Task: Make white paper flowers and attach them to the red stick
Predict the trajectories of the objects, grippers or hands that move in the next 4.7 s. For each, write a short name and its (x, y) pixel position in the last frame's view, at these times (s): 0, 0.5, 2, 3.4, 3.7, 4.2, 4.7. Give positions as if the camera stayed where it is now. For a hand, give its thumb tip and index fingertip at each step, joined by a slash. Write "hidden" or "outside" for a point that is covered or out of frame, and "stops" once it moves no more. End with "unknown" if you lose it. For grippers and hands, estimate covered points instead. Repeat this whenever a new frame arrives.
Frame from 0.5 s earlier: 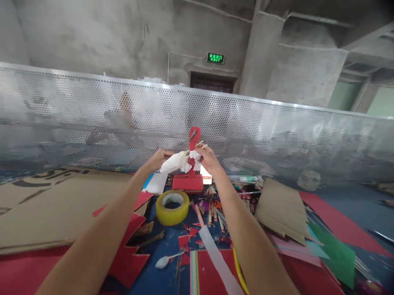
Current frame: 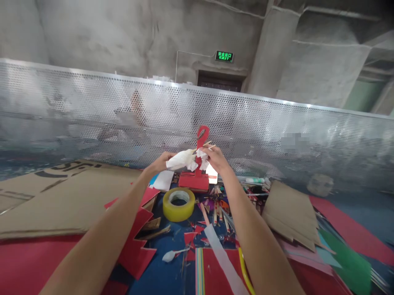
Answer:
large white paper flower on a thin stem: (181, 160) (179, 153) hidden (172, 156) hidden hidden hidden
left hand: (182, 165)/(184, 163) (181, 159)/(184, 154) (197, 149)/(199, 151) (203, 145)/(199, 142) (197, 151)/(196, 145) (195, 150)/(196, 148) (196, 150)/(196, 149)

